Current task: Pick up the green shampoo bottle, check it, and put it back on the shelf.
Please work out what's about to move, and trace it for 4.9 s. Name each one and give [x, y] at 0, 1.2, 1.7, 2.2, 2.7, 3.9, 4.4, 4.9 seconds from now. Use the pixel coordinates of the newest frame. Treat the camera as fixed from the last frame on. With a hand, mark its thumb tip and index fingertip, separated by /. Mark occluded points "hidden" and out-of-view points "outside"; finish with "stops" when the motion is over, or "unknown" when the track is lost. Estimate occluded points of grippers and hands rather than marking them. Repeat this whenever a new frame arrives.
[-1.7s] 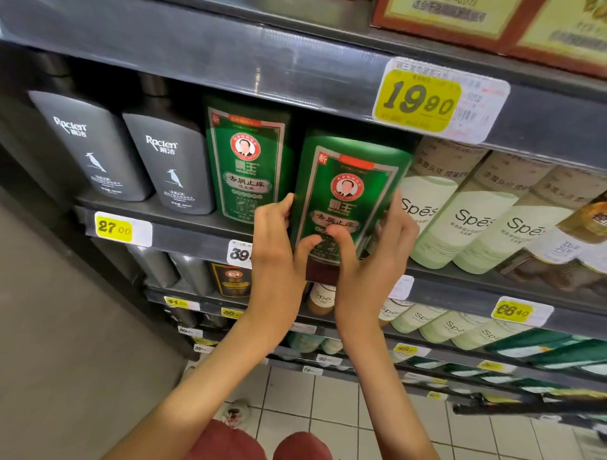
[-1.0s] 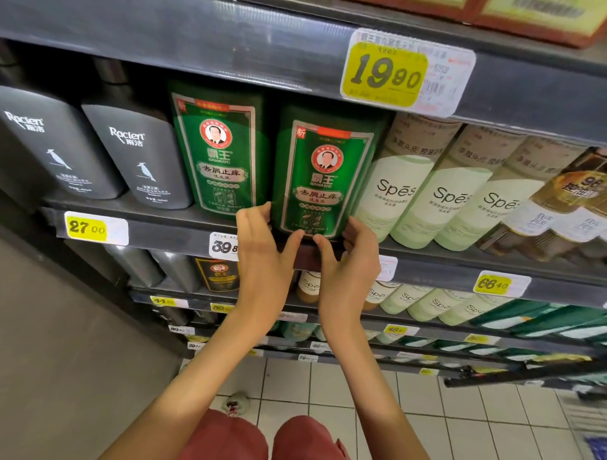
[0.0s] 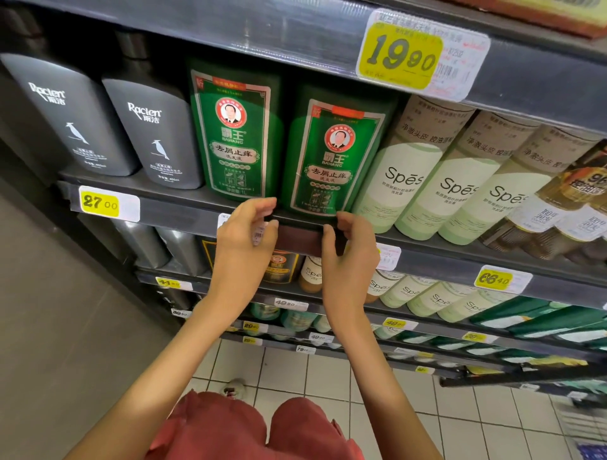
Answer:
green Bawang pump shampoo bottle: [234, 135] [234, 135] [232, 136] [228, 142] [231, 152] [255, 177] [276, 286] [308, 344]
left hand: [271, 221]/[274, 198] [175, 189]/[175, 168] [173, 189]/[175, 171] [171, 189]/[175, 171] [170, 195]/[173, 176] [199, 213]/[212, 198] [270, 329]/[274, 296] [370, 419]/[270, 353]
right hand: [329, 225]/[340, 211] [222, 87]/[249, 117] [209, 90]/[244, 114] [190, 82]/[234, 110] [187, 80]/[237, 109] [208, 189]/[264, 165] [295, 287]/[293, 258] [298, 363]/[334, 311]

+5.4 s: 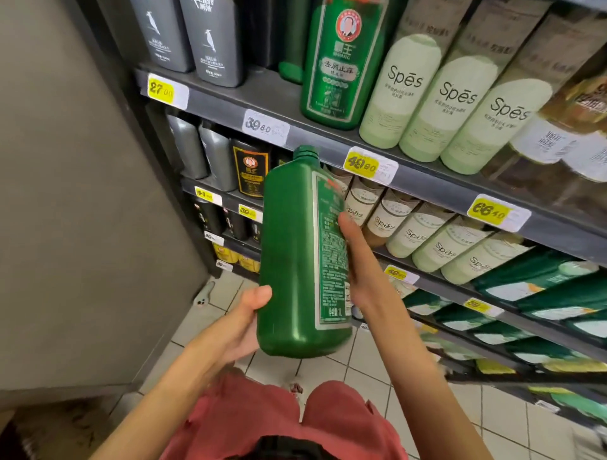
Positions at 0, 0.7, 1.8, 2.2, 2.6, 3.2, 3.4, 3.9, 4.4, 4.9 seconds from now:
green Bawang pump shampoo bottle: [303, 258] [300, 255] [296, 278] [286, 313] [263, 259] [246, 65] [250, 44] [254, 34] [264, 40] [277, 41]
left hand: [294, 289]/[327, 282] [307, 304]/[300, 266] [293, 330]/[281, 266] [273, 286]/[292, 295] [256, 278]/[262, 260] [231, 86]/[239, 65] [230, 68]/[235, 32] [235, 55]/outside [250, 79]/[238, 36] [263, 93]/[245, 62]
right hand: [327, 220]/[300, 227] [336, 223]/[322, 226] [296, 323]/[308, 257] [283, 277]/[279, 289] [274, 262]/[272, 239] [247, 65]/[278, 62] [250, 52]/[288, 44] [262, 57]/[304, 33] [268, 54]/[307, 31] [269, 107]/[299, 80]

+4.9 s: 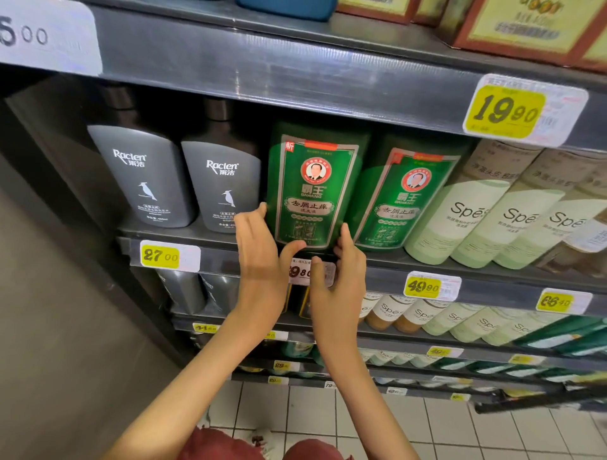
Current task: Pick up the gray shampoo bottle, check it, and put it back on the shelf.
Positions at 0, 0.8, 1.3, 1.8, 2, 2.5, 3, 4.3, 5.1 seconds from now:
gray Racien pump shampoo bottle: [225, 182] [225, 182] [221, 179] [216, 170] [209, 185] [237, 311] [234, 297] [212, 304] [206, 368]
left hand: [301, 239]/[270, 208] [286, 240]/[269, 213] [196, 237]/[197, 217] [175, 256]/[169, 235] [207, 269]/[165, 229] [242, 342]/[217, 317] [253, 364]/[229, 292] [210, 347]/[207, 308] [188, 374]/[221, 372]
right hand: [317, 258]/[345, 222] [314, 248]/[334, 225] [210, 158]/[236, 144] [199, 190]/[224, 145] [191, 212]/[206, 151] [229, 292]/[226, 256] [211, 259]/[231, 232] [205, 317]/[209, 283] [197, 331]/[197, 352]

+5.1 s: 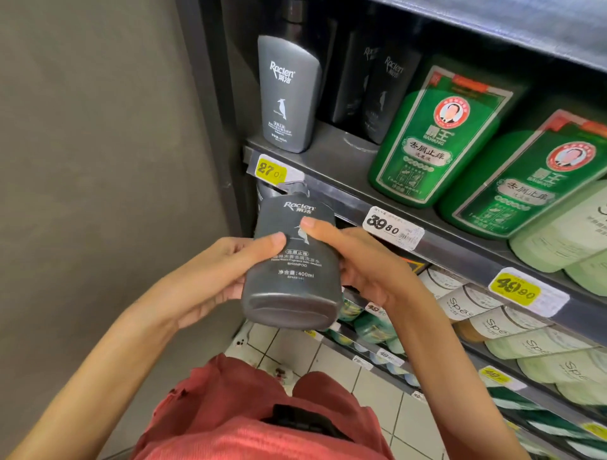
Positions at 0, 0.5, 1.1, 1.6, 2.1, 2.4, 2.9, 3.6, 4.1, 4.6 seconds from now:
gray Racien pump shampoo bottle: [294, 258] [324, 178] [341, 134] [347, 125] [349, 123] [351, 122] [352, 115] stops
gray Racien pump shampoo bottle: [286, 93] [286, 93] [286, 93] [286, 93] [286, 93] [286, 93] [286, 93] [276, 89] [260, 158] [276, 222]
left hand: [288, 248]/[305, 266] [300, 208]/[306, 174] [317, 155]/[316, 116] [335, 168]/[317, 134] [337, 163]/[318, 138] [340, 159]/[317, 134] [290, 147]/[289, 127] [234, 151]/[231, 131] [299, 224]/[214, 155] [242, 261]/[292, 244]
right hand: [295, 228]/[288, 247] [317, 203]/[337, 172] [337, 150]/[374, 120] [344, 171]/[376, 145] [343, 184]/[366, 161] [344, 179]/[368, 159] [320, 151]/[330, 124] [264, 80]/[293, 30] [250, 127]/[268, 110] [286, 170]/[274, 165]

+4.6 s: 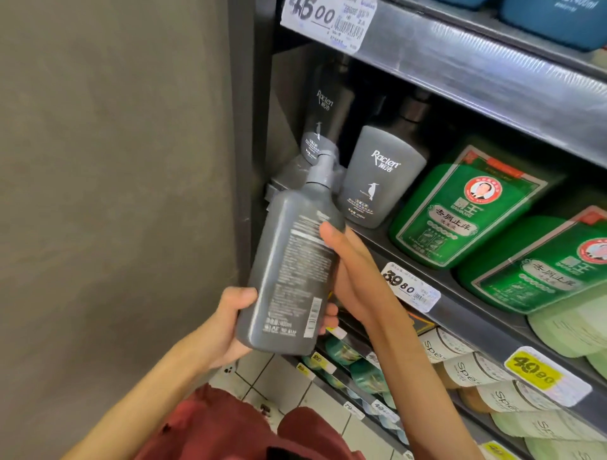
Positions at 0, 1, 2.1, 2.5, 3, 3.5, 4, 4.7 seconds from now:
gray Racien pump shampoo bottle: [294, 270] [271, 246] [280, 275] [304, 186] [312, 153] [311, 145] [316, 144] [316, 143]
left hand: [262, 323]/[310, 301] [271, 272]/[275, 245] [275, 292]/[287, 274] [289, 209]/[291, 172] [291, 169]/[289, 131] [290, 162]/[294, 133] [295, 157]/[299, 142] [297, 160]/[298, 146]
right hand: [312, 224]/[299, 212] [283, 247]/[278, 218] [287, 262]/[273, 254] [305, 214]/[319, 188] [314, 186]/[334, 159] [309, 181]/[341, 157] [318, 217]/[330, 190] [317, 212]/[330, 187]

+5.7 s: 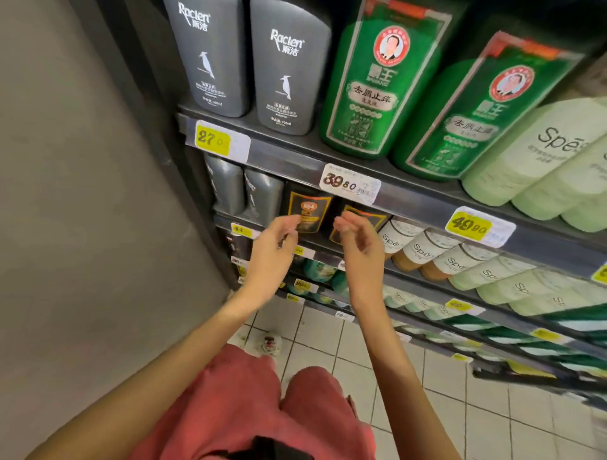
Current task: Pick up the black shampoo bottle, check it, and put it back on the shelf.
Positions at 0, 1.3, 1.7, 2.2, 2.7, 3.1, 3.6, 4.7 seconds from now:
black pump shampoo bottle with gold label: [360, 220] [350, 225] [346, 227] [314, 333] [313, 366] [304, 355] [303, 355] [336, 382]
left hand: [292, 231]/[300, 214] [319, 249]/[320, 235] [302, 266]/[305, 249] [316, 358]/[307, 321] [298, 349]/[315, 367] [308, 378]/[309, 359] [281, 356]/[285, 343] [337, 403]/[342, 376]
right hand: [341, 227]/[339, 214] [355, 217]/[368, 208] [337, 248]/[369, 211] [331, 298]/[345, 277] [371, 317]/[328, 323] [326, 312]/[330, 302] [332, 312]/[315, 312] [350, 384]/[368, 349]

